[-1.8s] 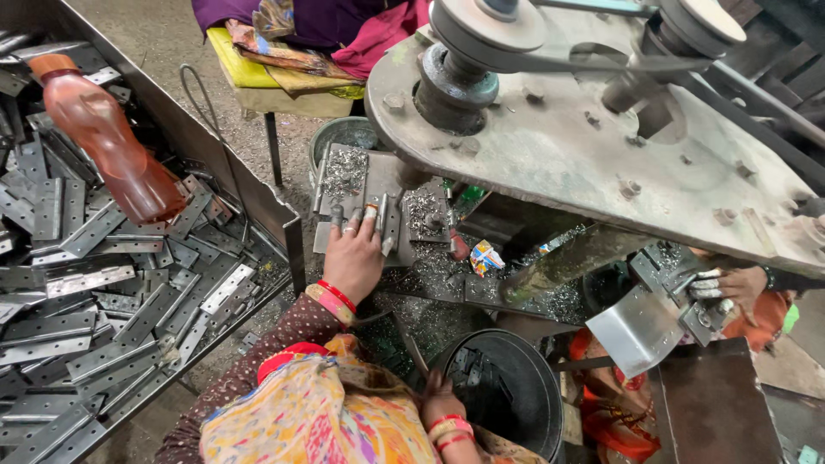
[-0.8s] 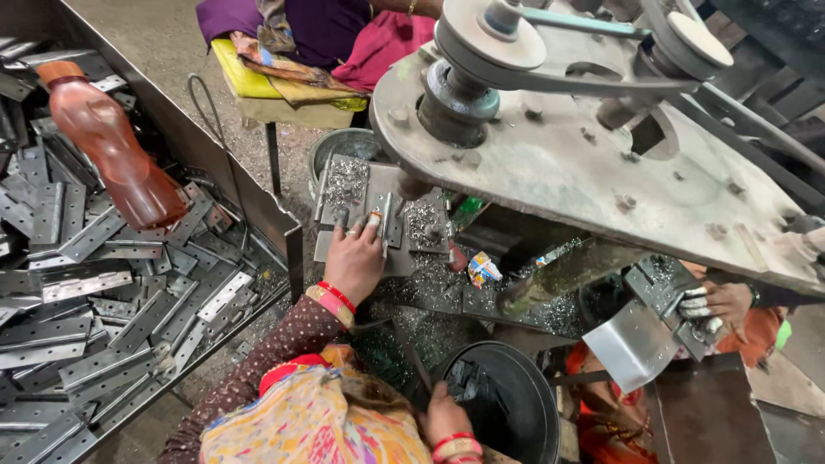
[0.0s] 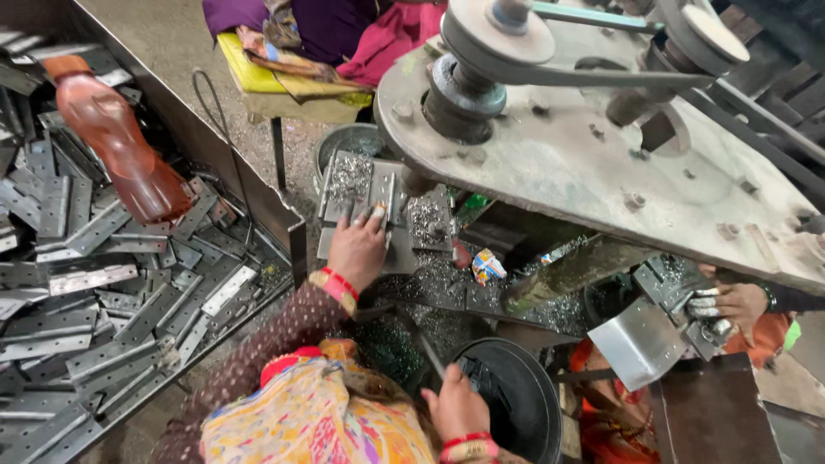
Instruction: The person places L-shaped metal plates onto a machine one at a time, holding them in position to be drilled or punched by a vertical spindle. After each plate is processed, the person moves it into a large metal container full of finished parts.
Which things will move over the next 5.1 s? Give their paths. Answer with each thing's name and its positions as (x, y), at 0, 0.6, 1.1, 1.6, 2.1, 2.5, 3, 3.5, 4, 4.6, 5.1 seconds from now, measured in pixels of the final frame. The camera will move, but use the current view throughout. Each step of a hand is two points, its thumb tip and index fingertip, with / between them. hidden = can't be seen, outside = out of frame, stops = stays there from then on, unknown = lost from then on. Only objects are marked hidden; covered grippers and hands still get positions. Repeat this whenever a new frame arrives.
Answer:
steel hinge plate with holes: hidden hidden hidden (244, 263) (383, 248) (385, 252) (387, 252) (387, 250) (392, 241) (391, 230) (391, 230)
dark metal lever handle: (424, 345) (430, 341) (435, 337) (431, 349) (428, 346) (429, 347) (430, 347) (430, 349) (429, 349) (420, 357) (413, 358)
left hand: (381, 242)/(378, 236) (387, 284)/(382, 267) (157, 313)/(144, 286) (231, 290)/(233, 262) (359, 274)/(370, 249) (355, 274)/(367, 242) (357, 268)/(367, 241) (369, 270)/(364, 239) (395, 270)/(387, 258) (390, 262)/(384, 252) (381, 263)/(379, 246)
right hand: (427, 394)/(453, 379) (427, 389)/(442, 371) (443, 373)/(458, 356) (441, 386)/(454, 371) (440, 386)/(455, 367) (442, 384)/(455, 368) (442, 383)/(455, 369) (442, 385)/(454, 371) (443, 387)/(454, 369) (427, 409)/(447, 385) (419, 392)/(440, 377)

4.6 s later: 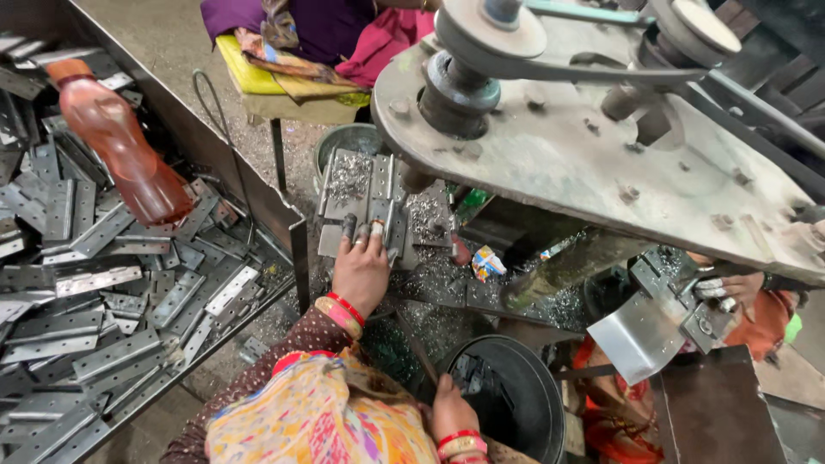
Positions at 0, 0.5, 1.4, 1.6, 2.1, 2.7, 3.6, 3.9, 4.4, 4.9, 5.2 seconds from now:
steel hinge plate with holes: (385, 224) (386, 224) (384, 212) (381, 213) (382, 206) (381, 188) (372, 224) (363, 236) (386, 223) stops
left hand: (385, 257)/(379, 247) (376, 258)/(374, 241) (381, 249)/(375, 242) (378, 250)/(374, 245) (373, 247)/(370, 245) (383, 221)/(380, 223) (384, 263)/(385, 251) (378, 266)/(358, 229) (387, 252)/(379, 234) (378, 250)/(374, 230) (380, 248)/(374, 230)
right hand: (426, 402)/(446, 379) (419, 386)/(439, 371) (420, 397)/(434, 379) (425, 395)/(448, 381) (419, 404)/(432, 390) (431, 384)/(438, 382) (437, 379)/(453, 369) (437, 378)/(451, 369) (434, 389)/(448, 377) (430, 391)/(451, 378) (415, 394)/(433, 376)

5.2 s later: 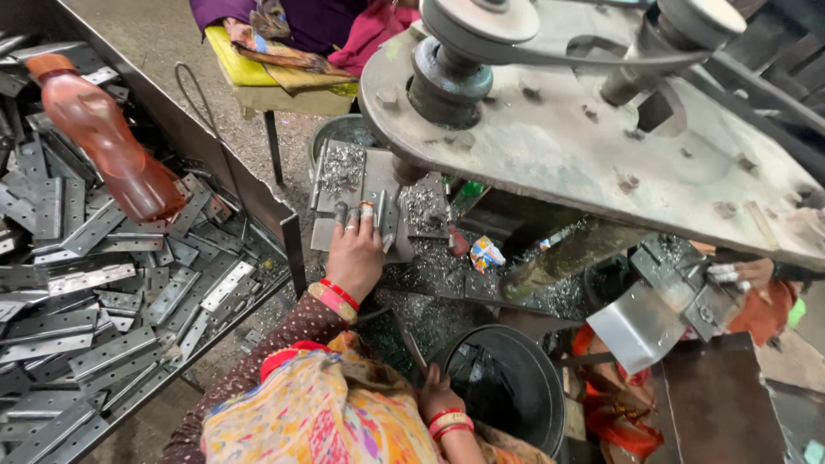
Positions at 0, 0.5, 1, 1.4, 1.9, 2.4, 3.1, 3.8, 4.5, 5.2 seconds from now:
steel hinge plate with holes: (379, 217) (378, 202) (378, 202) (378, 186) (377, 181) (386, 175) stops
steel hinge plate with holes: (90, 273) (90, 273) (90, 273) (90, 273) (90, 273) (90, 273) (87, 283) (305, 237) (395, 258) (382, 250)
dark metal lever handle: (411, 345) (415, 335) (415, 339) (410, 342) (417, 343) (426, 337) (440, 330) (431, 335) stops
left hand: (374, 241)/(368, 223) (372, 233)/(369, 225) (373, 240)/(368, 227) (373, 231)/(367, 224) (375, 224)/(371, 223) (353, 276)/(351, 261) (109, 268)/(110, 267) (281, 241)/(293, 206) (387, 279)/(388, 258) (386, 282)/(378, 267)
right hand: (413, 385)/(431, 367) (434, 374)/(447, 371) (431, 378)/(443, 367) (419, 374)/(432, 369) (428, 385)/(444, 377) (432, 358)/(445, 348) (450, 363)/(462, 347) (445, 367)/(456, 353) (447, 371)/(455, 356) (439, 372)/(452, 357)

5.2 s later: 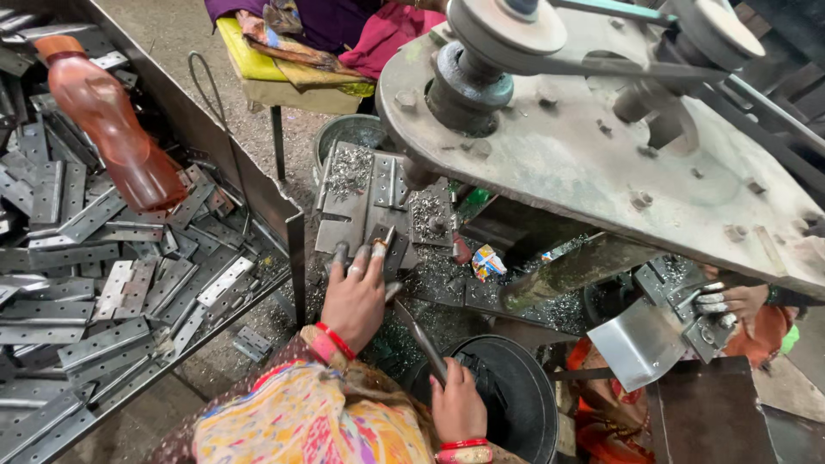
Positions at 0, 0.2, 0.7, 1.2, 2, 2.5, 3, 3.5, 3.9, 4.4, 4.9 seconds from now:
steel hinge plate with holes: (384, 251) (395, 228) (387, 221) (391, 206) (396, 197) (392, 198) (392, 186) (407, 259) (370, 218) (395, 239) (390, 214)
dark metal lever handle: (424, 342) (426, 339) (412, 354) (422, 336) (416, 354) (422, 343) (411, 352) (428, 337) (426, 337) (425, 340) (417, 342)
left hand: (386, 284)/(379, 268) (389, 254)/(384, 246) (387, 246)/(383, 232) (386, 240)/(385, 233) (386, 231)/(386, 228) (382, 239)/(381, 240) (387, 225)/(384, 227) (386, 280)/(393, 260) (393, 244)/(396, 228) (398, 267)/(384, 246) (394, 240)/(383, 227)
right hand: (434, 378)/(448, 363) (429, 385)/(454, 373) (422, 388)/(435, 374) (426, 387)/(452, 377) (426, 387)/(442, 382) (424, 388)/(450, 377) (425, 389)/(435, 382) (436, 374)/(455, 372) (435, 369)/(451, 368) (433, 370)/(451, 371) (424, 388)/(442, 374)

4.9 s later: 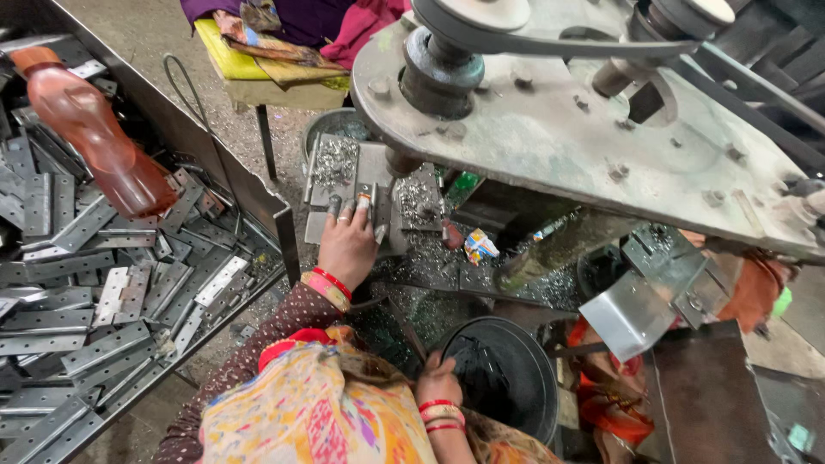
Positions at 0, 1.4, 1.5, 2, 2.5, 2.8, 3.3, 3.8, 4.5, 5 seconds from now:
steel hinge plate with holes: (371, 209) (367, 210) (370, 213) (369, 201) (364, 196) (366, 186) (372, 188) (372, 190) (372, 194) (367, 178)
left hand: (377, 235)/(366, 223) (367, 242)/(361, 230) (367, 245)/(362, 233) (365, 232)/(362, 226) (361, 233)/(358, 229) (367, 229)/(364, 227) (369, 234)/(365, 230) (371, 234)/(365, 229) (372, 241)/(365, 238) (366, 222)/(363, 223)
right hand: (418, 379)/(434, 364) (413, 378)/(425, 364) (413, 378)/(423, 363) (398, 382)/(421, 363) (411, 389)/(437, 375) (424, 372)/(434, 367) (422, 370)/(429, 361) (419, 377)/(441, 364) (417, 381)/(441, 368) (419, 374)/(429, 358)

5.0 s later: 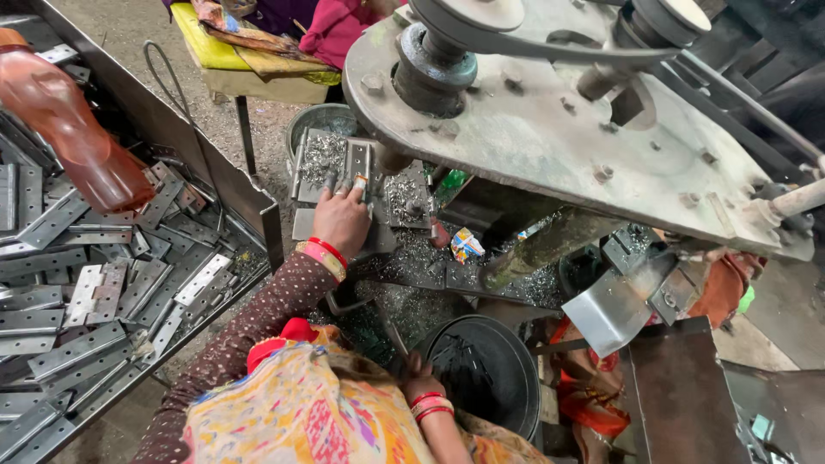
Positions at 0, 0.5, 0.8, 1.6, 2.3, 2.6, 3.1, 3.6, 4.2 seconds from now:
steel hinge plate with holes: (95, 294) (95, 294) (90, 276) (322, 222) (367, 214) (369, 212) (370, 209) (371, 205) (375, 203)
dark metal lever handle: (393, 334) (410, 319) (410, 325) (408, 333) (402, 331) (397, 336) (393, 336) (405, 327) (407, 328)
left hand: (362, 215)/(358, 216) (307, 274)/(308, 257) (127, 271)/(118, 251) (311, 238)/(307, 217) (366, 243)/(358, 235) (365, 243)/(361, 235) (367, 244)/(361, 240) (370, 236)/(364, 235) (373, 234)/(366, 229)
right hand: (406, 369)/(416, 353) (413, 349)/(426, 340) (415, 356)/(432, 346) (416, 362)/(429, 352) (415, 374)/(429, 364) (399, 388)/(423, 366) (397, 378)/(418, 358) (412, 381)/(435, 369) (406, 375)/(434, 359)

